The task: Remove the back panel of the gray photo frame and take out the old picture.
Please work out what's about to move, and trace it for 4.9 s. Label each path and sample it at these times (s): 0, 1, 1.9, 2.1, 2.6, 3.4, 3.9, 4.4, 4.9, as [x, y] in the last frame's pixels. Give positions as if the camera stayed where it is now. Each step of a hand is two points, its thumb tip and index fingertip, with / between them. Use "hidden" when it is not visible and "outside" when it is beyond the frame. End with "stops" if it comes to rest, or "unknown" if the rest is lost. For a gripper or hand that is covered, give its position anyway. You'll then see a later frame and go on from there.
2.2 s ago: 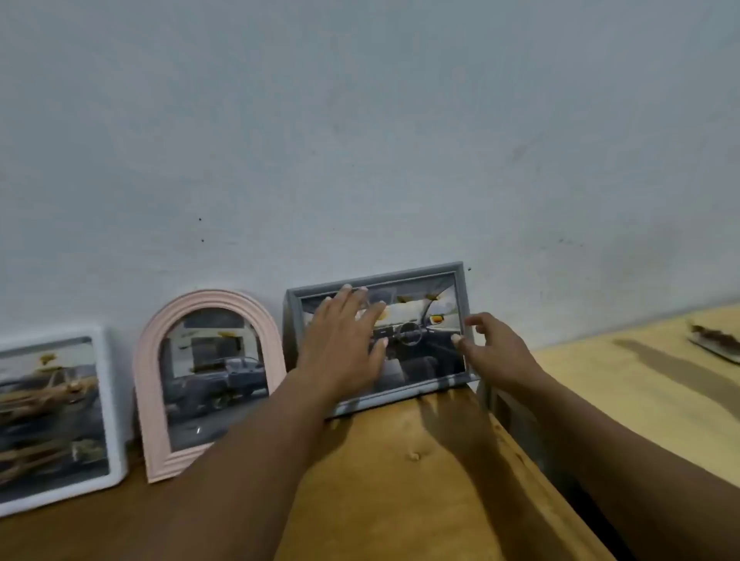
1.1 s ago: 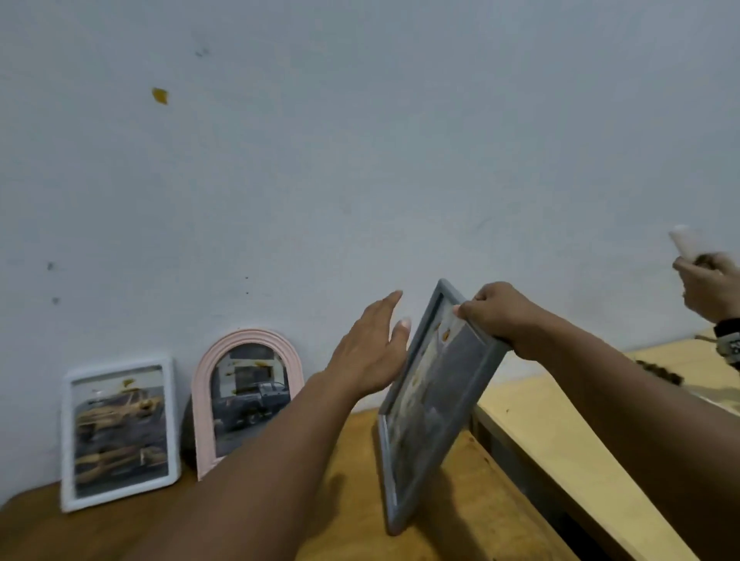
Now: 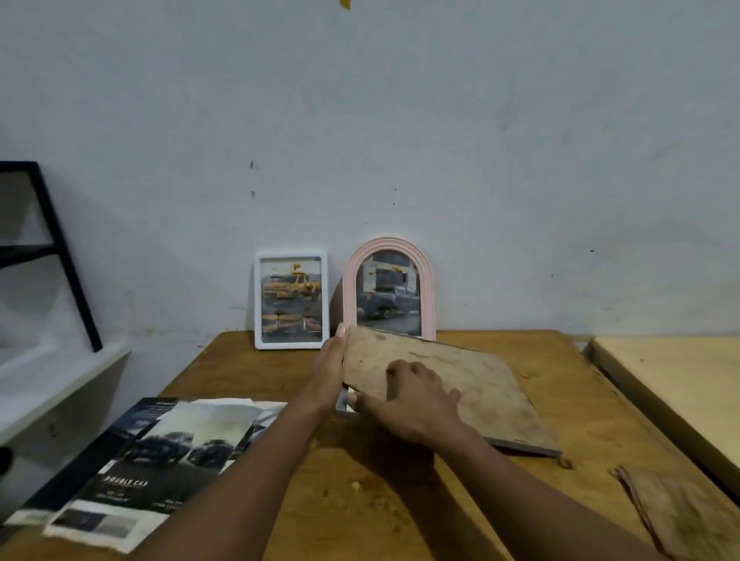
gray photo frame: [445, 411] [440, 399] [441, 393] [442, 407] [442, 407] [442, 407] [442, 407] [388, 399] [373, 395]
brown cardboard back panel: [445, 385] [452, 396] [467, 335] [476, 328] [459, 370] [452, 522] [451, 552] stops
old picture, purple truck advert with car interior on reverse: hidden hidden [441, 391] [441, 391] [441, 391] [441, 391] [441, 391] [388, 395] [376, 390]
left hand: [346, 326]/[364, 339] [343, 346]/[348, 346] [362, 348]/[358, 357] [359, 311]/[363, 321] [370, 342]/[365, 309] [365, 511]/[359, 476] [387, 417]/[371, 381] [340, 402]/[327, 383] [331, 397]/[312, 378]
right hand: [348, 392]/[385, 376] [369, 422]/[366, 403] [414, 307]/[411, 295] [441, 297]/[441, 290] [479, 338]/[494, 329] [524, 486]/[538, 469] [500, 413]/[517, 398] [434, 406]/[464, 382] [439, 394]/[435, 367]

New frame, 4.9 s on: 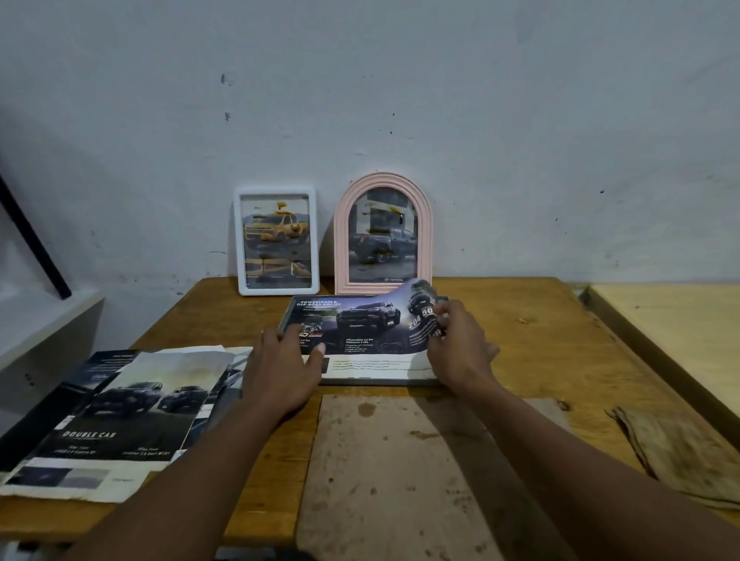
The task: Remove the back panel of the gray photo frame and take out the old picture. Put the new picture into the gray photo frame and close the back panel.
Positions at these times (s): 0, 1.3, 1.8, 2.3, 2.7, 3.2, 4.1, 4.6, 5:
old picture, purple truck advert with car interior on reverse: [370, 335] [548, 335] stops
new picture, Hilux Travo car print: [87, 387] [87, 387] [87, 387] [87, 387] [87, 387] [87, 387] [134, 417] [261, 331] [359, 331]
left hand: [322, 342]/[301, 324] [514, 352]/[501, 348] [362, 335]/[351, 313] [322, 344]/[309, 327] [323, 342]/[310, 326] [291, 358]/[273, 326] [202, 403]/[183, 367] [216, 389]/[197, 356] [293, 347]/[279, 322]
right hand: [437, 339]/[433, 311] [539, 347]/[548, 335] [417, 343]/[423, 316] [409, 343]/[425, 312] [416, 330]/[430, 310] [380, 349]/[382, 325] [226, 377]/[223, 340] [304, 282]/[295, 247] [416, 298]/[405, 274]

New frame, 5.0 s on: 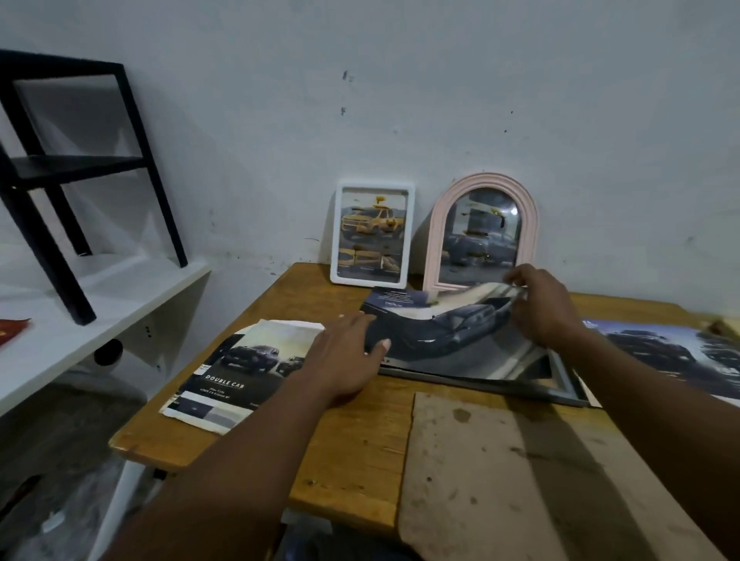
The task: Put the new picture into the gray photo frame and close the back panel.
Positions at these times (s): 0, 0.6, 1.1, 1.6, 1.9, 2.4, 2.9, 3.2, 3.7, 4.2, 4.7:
gray photo frame: [476, 356] [472, 343] [468, 342] [463, 345] stops
brown cardboard back panel: [538, 486] [538, 486] [538, 486] [538, 486] [552, 502] [548, 488] [479, 357] [460, 347] stops
new picture, Hilux Travo car print: [453, 333] [464, 341] [463, 340] [381, 364] stops
left hand: [389, 340]/[374, 313] [408, 337]/[401, 328] [403, 339]/[397, 334] [426, 356]/[409, 328] [453, 407]/[431, 371] [482, 448]/[468, 417] [432, 327]/[421, 315] [424, 317]/[417, 303] [408, 308]/[404, 294] [421, 312]/[408, 310] [425, 318]/[405, 295]
right hand: [517, 308]/[507, 281] [504, 334]/[511, 329] [508, 328]/[516, 315] [598, 378]/[609, 356] [665, 448]/[681, 424] [676, 463]/[671, 452] [546, 330]/[545, 337] [520, 317]/[520, 323] [513, 326]/[515, 331] [524, 332]/[526, 330] [488, 344]/[506, 331]

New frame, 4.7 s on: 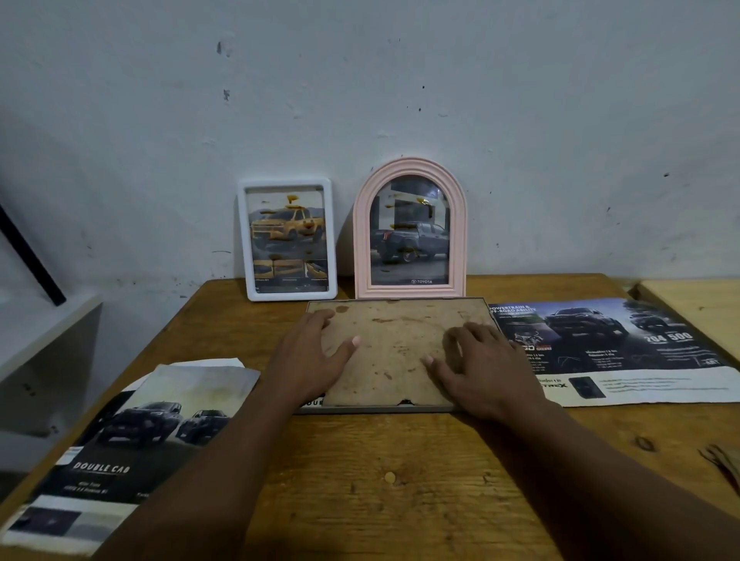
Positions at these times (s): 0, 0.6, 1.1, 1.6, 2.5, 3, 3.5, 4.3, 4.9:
gray photo frame: [399, 357] [399, 356] [406, 364] [415, 395] [455, 393] [667, 352] [485, 379] [444, 427] [439, 426]
brown cardboard back panel: [399, 353] [397, 348] [400, 355] [409, 378] [441, 367] [591, 316] hidden hidden hidden
new picture, Hilux Travo car print: [312, 401] hidden hidden [308, 448] [330, 459] [578, 517] [491, 378] [443, 422] [438, 421]
left hand: [358, 334]/[334, 308] [387, 387]/[350, 322] [386, 412]/[353, 330] [385, 378]/[351, 334] [395, 357]/[367, 328] [616, 247]/[554, 223] [442, 105]/[399, 82] [393, 397]/[355, 343] [664, 501]/[636, 412]
right hand: [429, 355]/[447, 333] [427, 374]/[447, 335] [431, 396]/[455, 346] [449, 390]/[476, 354] [543, 317]/[553, 307] [716, 100]/[707, 128] [466, 93]/[456, 150] [512, 390]/[536, 366] outside

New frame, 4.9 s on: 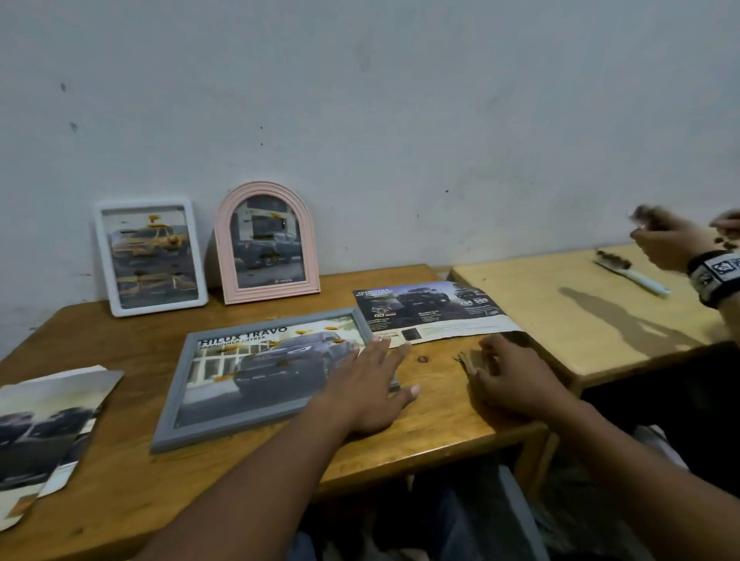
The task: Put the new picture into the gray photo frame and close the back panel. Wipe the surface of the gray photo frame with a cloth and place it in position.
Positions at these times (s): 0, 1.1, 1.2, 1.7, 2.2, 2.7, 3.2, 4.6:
tan wiping cloth: [483, 370] [227, 370] [228, 370] [278, 342] [335, 330] [221, 361] [295, 341] [350, 341]
left hand: [418, 383]/[409, 337] [192, 348]/[176, 313] [195, 347]/[173, 311] [207, 346]/[181, 326] [202, 343]/[185, 334] [188, 338]/[161, 330] [195, 340]/[170, 330] [200, 341]/[178, 333]
right hand: [471, 368]/[477, 340] [214, 355]/[201, 345] [208, 352]/[201, 349] [273, 337]/[262, 333] [328, 334]/[331, 335] [210, 366]/[210, 361] [289, 345]/[278, 339] [349, 348]/[338, 343]

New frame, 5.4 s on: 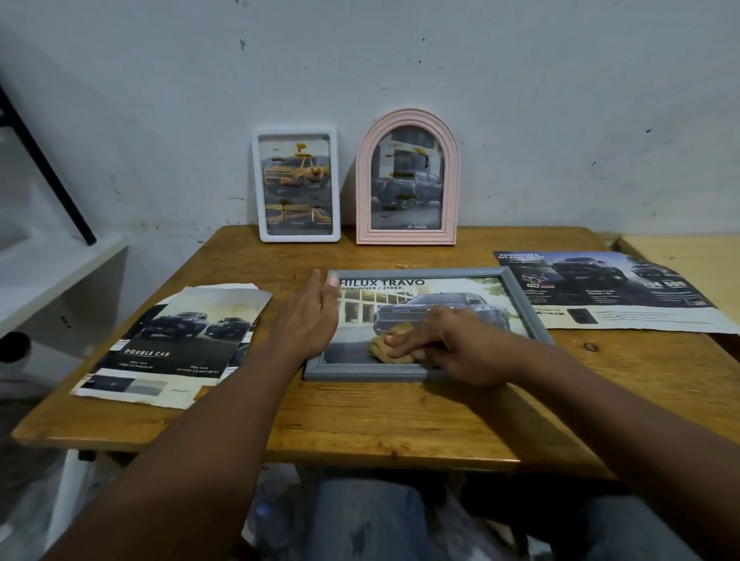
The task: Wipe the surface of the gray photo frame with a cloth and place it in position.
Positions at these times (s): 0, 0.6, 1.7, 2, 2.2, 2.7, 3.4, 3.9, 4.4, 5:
tan wiping cloth: [393, 345] hidden [572, 277] [507, 266] [508, 280] [522, 352] [487, 391] [369, 377] [352, 354] [339, 354]
left hand: [334, 274]/[320, 271] [336, 270]/[330, 277] [420, 287]/[401, 256] [463, 316]/[442, 284] [462, 315]/[434, 283] [459, 302]/[432, 277] [496, 396]/[489, 344] [367, 366]/[364, 340] [349, 341]/[334, 313] [321, 291]/[304, 266]
right hand: [416, 353]/[389, 347] [373, 343]/[378, 348] [582, 261]/[562, 266] [514, 263]/[501, 264] [521, 295]/[507, 294] [525, 376]/[511, 368] [511, 309]/[505, 303] [496, 328]/[496, 320] [491, 334]/[491, 322] [416, 327]/[413, 299]

